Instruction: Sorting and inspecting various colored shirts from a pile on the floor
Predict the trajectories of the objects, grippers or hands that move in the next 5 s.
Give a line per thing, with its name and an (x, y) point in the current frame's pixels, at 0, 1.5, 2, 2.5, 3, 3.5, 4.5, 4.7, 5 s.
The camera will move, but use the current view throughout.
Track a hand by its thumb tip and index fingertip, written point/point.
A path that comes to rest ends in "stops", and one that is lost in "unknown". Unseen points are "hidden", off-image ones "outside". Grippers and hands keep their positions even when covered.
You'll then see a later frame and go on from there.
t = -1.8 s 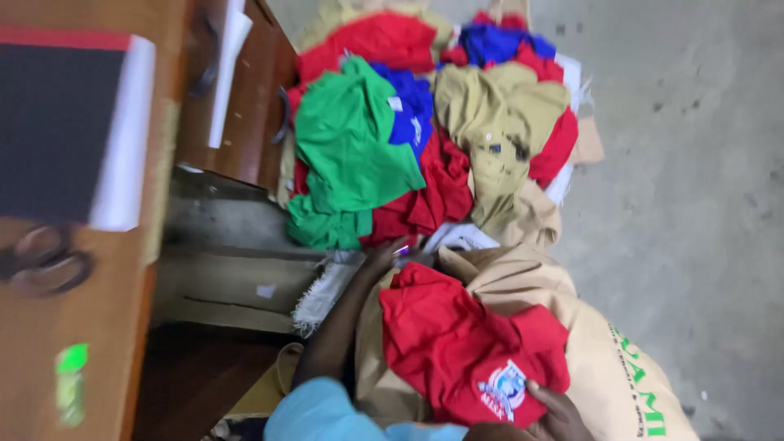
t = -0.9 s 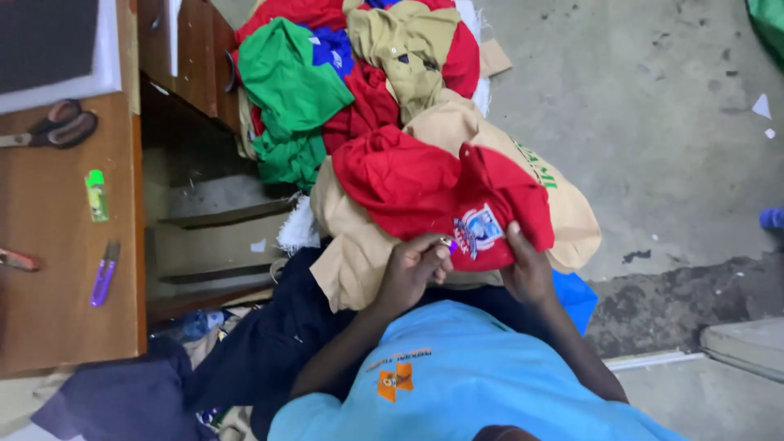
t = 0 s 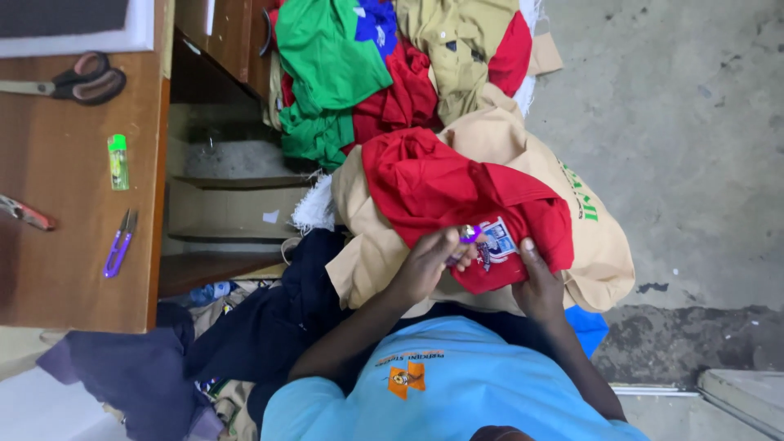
red polo shirt with crest: (466, 206) (463, 206) (467, 206) (470, 207) (471, 205) (466, 207) (455, 251) (446, 228) (457, 226)
green polo shirt with crest: (325, 51) (325, 51) (325, 51) (325, 51) (325, 51) (325, 51) (325, 51) (327, 24) (334, 16)
purple lighter: (467, 236) hidden hidden hidden hidden hidden (328, 112) (298, 93) (314, 35)
left hand: (453, 229)/(476, 251) (470, 228)/(462, 262) (484, 238)/(458, 269) (478, 239)/(451, 270) (475, 236)/(450, 265) (484, 239)/(460, 266) (347, 107)/(333, 109) (322, 87)/(295, 85) (344, 36)/(330, 40)
right hand: (538, 254)/(540, 233) (524, 258)/(531, 228) (527, 254)/(536, 225) (533, 250)/(544, 221) (534, 249)/(545, 221) (531, 253)/(538, 228) (462, 227)/(463, 194) (451, 216)/(455, 183) (472, 189)/(464, 181)

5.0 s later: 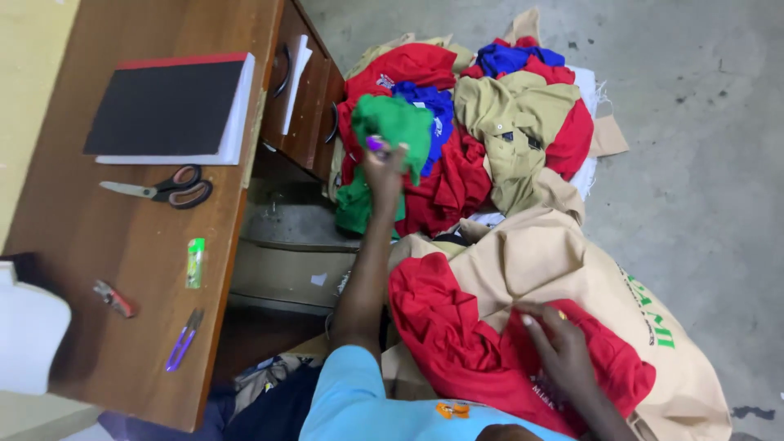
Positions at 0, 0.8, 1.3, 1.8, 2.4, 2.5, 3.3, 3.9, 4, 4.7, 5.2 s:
red polo shirt with crest: (508, 349) (413, 304) stops
green polo shirt with crest: (394, 132) (575, 376) (526, 374) (530, 380) (513, 371) (514, 375) (527, 383) (538, 366) (536, 362) (540, 386) (541, 385)
purple lighter: (375, 146) (419, 360) (443, 334) (455, 374) (136, 384) (130, 382) (134, 388) stops
purple thread snips: (184, 342) (184, 342) (184, 342) (184, 342) (184, 342) (184, 342) (305, 357) outside (525, 432) (512, 426) (515, 430)
left hand: (402, 146)/(389, 148) (459, 366)/(445, 372) (470, 356)/(457, 350) (493, 393)/(477, 385) (137, 396)/(110, 388) (135, 391)/(120, 384) (302, 374)/(314, 355) outside outside/(544, 435) outside/(518, 412) outside/(522, 420)
right hand: (527, 320)/(517, 307) (665, 403)/(657, 366) (631, 381)/(669, 372) (515, 437)/(554, 389) outside/(507, 406) outside/(518, 420) (561, 434)/(559, 382) (551, 411)/(547, 370) (553, 398)/(546, 372) (549, 406)/(548, 379) (550, 405)/(549, 381)

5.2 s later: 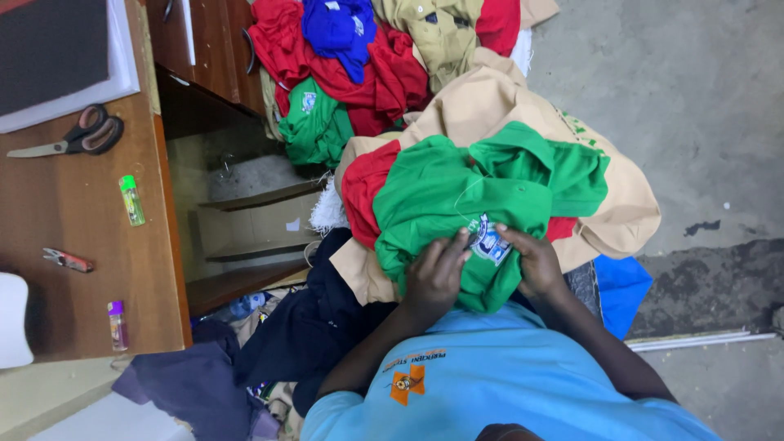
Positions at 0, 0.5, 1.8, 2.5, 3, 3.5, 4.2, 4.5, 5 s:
purple thread snips: (463, 245) (441, 246) (455, 247) (461, 253) (460, 244) (464, 246) (454, 266) (459, 263) (464, 259)
left hand: (466, 254)/(465, 231) (447, 239)/(458, 233) (470, 256)/(467, 226) (466, 259)/(468, 234) (461, 252)/(463, 227) (465, 254)/(467, 229) (466, 275)/(469, 246) stops
right hand: (499, 229)/(497, 212) (501, 222)/(485, 212) (503, 225)/(496, 203) (506, 226)/(500, 206) (505, 235)/(502, 214) (502, 236)/(499, 211) (513, 221)/(505, 201) (522, 225)/(516, 203) (528, 228)/(524, 204)

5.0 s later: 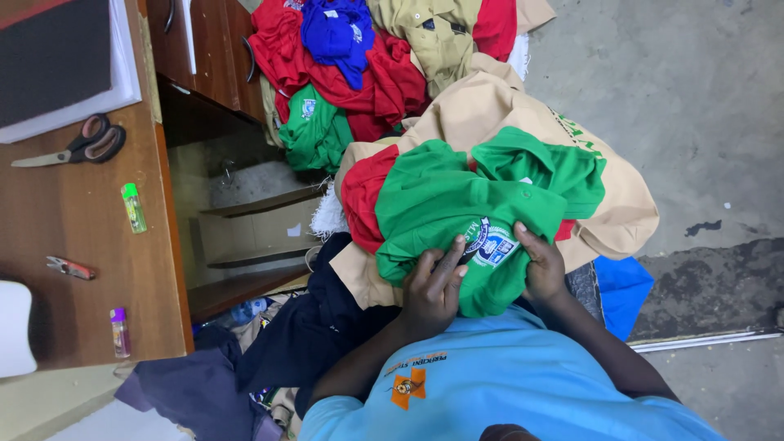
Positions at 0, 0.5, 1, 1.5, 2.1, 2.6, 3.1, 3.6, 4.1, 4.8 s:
right hand: (524, 228)/(520, 205) (528, 228)/(522, 207) (527, 223)/(519, 206) (526, 226)/(522, 206) (528, 227)/(524, 207) (526, 226)/(521, 209) (521, 224)/(515, 208) (518, 225)/(510, 211) (525, 231)/(520, 213) (507, 230)/(506, 208)

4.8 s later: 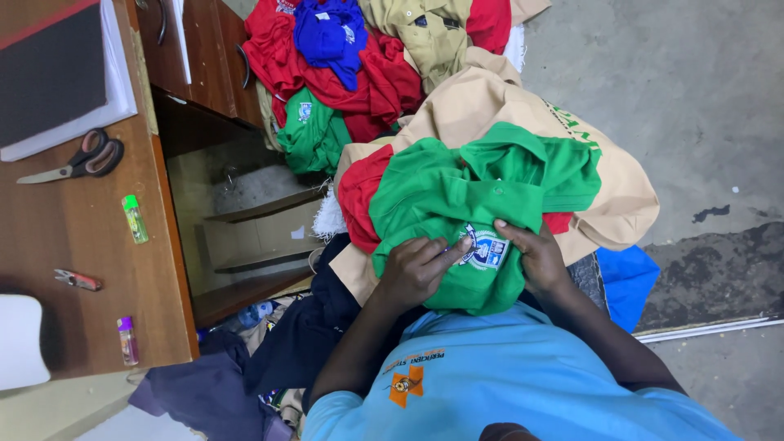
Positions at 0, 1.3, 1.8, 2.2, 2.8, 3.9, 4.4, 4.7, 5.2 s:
purple thread snips: (448, 251) (454, 251) (459, 251) (454, 250) (458, 251) (460, 257) (463, 254) (464, 250) (451, 235)
left hand: (455, 258)/(469, 242) (465, 260)/(467, 233) (467, 262)/(477, 242) (466, 254)/(472, 232) (466, 257)/(475, 238) (471, 266)/(475, 241) (473, 262)/(480, 246) (470, 260)/(472, 239) (455, 241)/(452, 215)
right hand: (504, 225)/(502, 204) (500, 211)/(490, 192) (488, 215)/(482, 207) (487, 222)/(484, 203) (489, 223)/(484, 202) (501, 208)/(493, 202) (501, 203)/(492, 206) (503, 207)/(495, 203) (488, 240)/(485, 212)

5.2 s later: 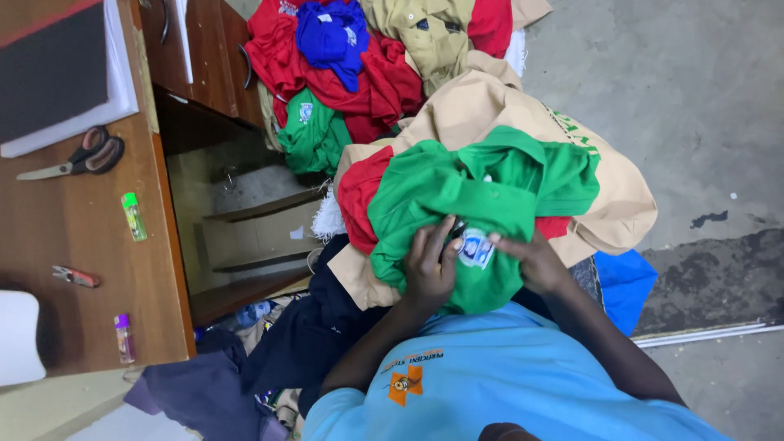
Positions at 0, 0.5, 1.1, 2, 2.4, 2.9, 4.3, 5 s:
purple thread snips: (451, 236) (460, 259) (458, 258) (466, 254) stops
left hand: (455, 242)/(452, 216) (479, 267)/(479, 242) (478, 266)/(480, 241) (482, 262)/(478, 237) (478, 259)/(476, 239) stops
right hand: (488, 241)/(485, 214) (499, 226)/(501, 196) (501, 228)/(504, 197) (502, 216)/(501, 197) (501, 219)/(502, 198) (506, 220)/(508, 199) (517, 219)/(520, 200) (513, 223)/(518, 198)

